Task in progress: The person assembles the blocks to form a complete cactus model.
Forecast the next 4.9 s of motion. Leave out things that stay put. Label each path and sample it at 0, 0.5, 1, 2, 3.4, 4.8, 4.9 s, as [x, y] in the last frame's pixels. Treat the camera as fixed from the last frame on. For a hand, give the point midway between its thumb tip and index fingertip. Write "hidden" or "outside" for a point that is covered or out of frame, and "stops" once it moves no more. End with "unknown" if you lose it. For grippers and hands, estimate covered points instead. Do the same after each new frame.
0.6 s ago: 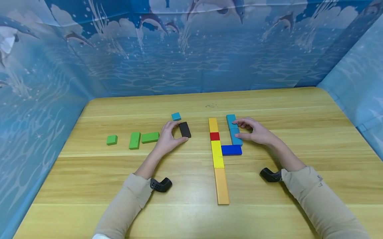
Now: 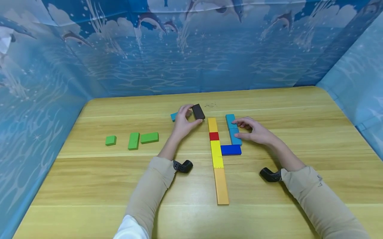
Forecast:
black rectangular block: [198, 112] [204, 108] [208, 110] [210, 111] stops
left hand: [204, 112] [209, 108] [213, 108] [214, 107] [208, 106] [181, 118] [180, 118]

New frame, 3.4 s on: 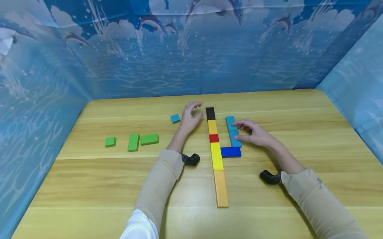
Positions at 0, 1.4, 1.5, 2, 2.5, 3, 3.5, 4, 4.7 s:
small light blue square block: [175, 119] [175, 119] [176, 119] [186, 113] [197, 106] [202, 105] [203, 105] [208, 104] [210, 105]
left hand: [208, 107] [181, 119] [180, 119] [190, 113] [202, 106] [207, 104] [210, 104] [215, 106] [216, 107]

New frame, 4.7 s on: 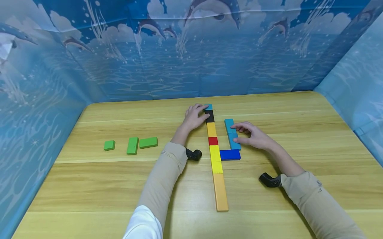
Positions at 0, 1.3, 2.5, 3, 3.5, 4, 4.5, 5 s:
green rectangular block: [148, 142] [148, 142] [148, 142] [148, 143] [151, 140] [180, 138] [196, 139] [199, 138]
left hand: [215, 109] [196, 114] [155, 142] [152, 144] [155, 141] [184, 138] [199, 139] [203, 139]

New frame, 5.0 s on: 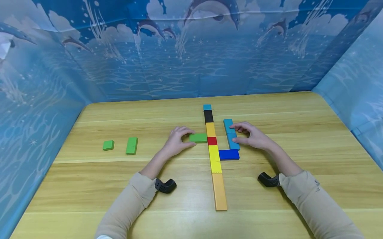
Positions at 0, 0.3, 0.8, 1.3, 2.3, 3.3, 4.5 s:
green rectangular block: [132, 146] [132, 146] [132, 146] [132, 146] [131, 146] [164, 130] [189, 124]
left hand: [202, 139] [202, 139] [191, 135] [151, 137] [137, 145] [170, 130] [195, 123]

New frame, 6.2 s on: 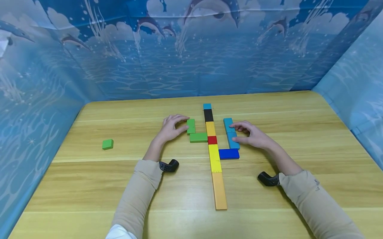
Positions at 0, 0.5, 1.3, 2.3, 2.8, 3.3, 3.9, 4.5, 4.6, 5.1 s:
small green square block: [108, 144] [108, 144] hidden [107, 144] [109, 139] [142, 122] [177, 115] [188, 114] stops

